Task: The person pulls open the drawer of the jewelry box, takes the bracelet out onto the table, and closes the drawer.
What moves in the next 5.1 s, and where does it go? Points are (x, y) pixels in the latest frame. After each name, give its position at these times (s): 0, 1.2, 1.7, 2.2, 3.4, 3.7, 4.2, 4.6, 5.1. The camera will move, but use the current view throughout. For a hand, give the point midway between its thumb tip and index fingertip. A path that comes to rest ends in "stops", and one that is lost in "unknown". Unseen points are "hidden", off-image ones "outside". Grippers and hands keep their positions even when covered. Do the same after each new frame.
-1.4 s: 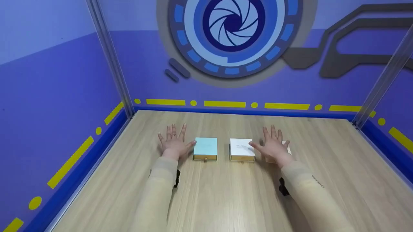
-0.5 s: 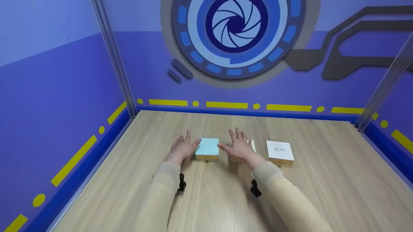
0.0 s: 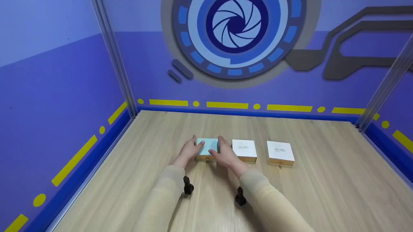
light blue jewelry box with drawer: (207, 148) (208, 157) (210, 162) (214, 168) (235, 177) (237, 178) (238, 181) stops
right hand: (217, 145) (221, 154) (223, 159) (227, 165) (246, 174) (247, 175) (247, 178) (253, 185) (255, 184)

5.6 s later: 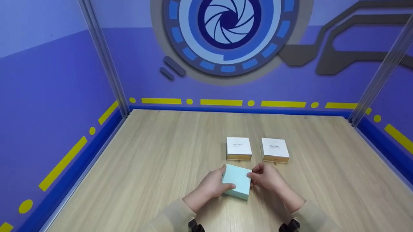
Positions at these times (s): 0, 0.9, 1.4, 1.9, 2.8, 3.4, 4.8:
right hand: (252, 177) (251, 175) (251, 176) (251, 176) (253, 182) (254, 183) (258, 184)

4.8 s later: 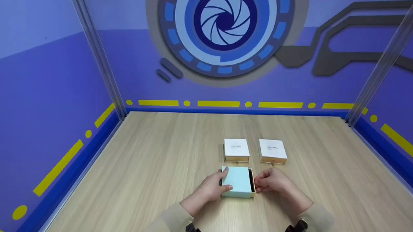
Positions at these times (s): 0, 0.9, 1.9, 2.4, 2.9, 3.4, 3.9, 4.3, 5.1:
right hand: (256, 185) (261, 186) (265, 185) (268, 185) (269, 186) (271, 186) stops

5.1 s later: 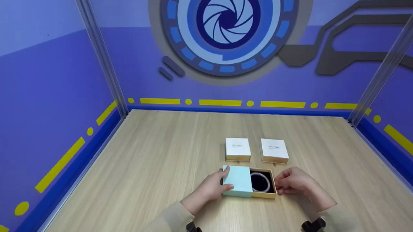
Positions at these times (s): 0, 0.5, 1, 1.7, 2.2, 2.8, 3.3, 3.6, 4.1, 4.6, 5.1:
pale translucent bangle bracelet: (259, 182) (259, 182) (259, 182) (260, 182) (261, 181) (262, 180) (266, 179) (271, 179) (281, 178) (293, 177) (307, 176)
right hand: (275, 186) (270, 172) (263, 176) (264, 176) (267, 177) (268, 175) (272, 174) (276, 174) (287, 174) (301, 174) (315, 174)

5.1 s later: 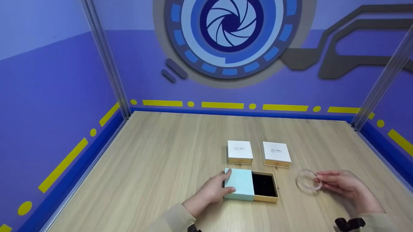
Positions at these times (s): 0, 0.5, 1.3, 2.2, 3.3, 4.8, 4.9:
pale translucent bangle bracelet: (309, 180) (317, 181) stops
right hand: (318, 178) (326, 180) (325, 181) (325, 183) (325, 183) (315, 177) (312, 177)

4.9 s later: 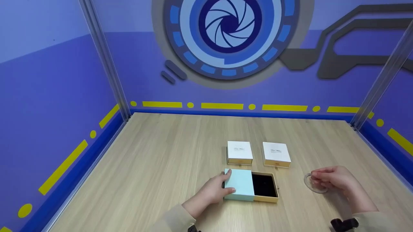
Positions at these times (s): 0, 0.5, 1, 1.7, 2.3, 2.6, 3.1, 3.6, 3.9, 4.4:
right hand: (312, 177) (305, 178) (300, 180) (293, 183) (286, 186) (281, 186) (277, 186) (275, 187) stops

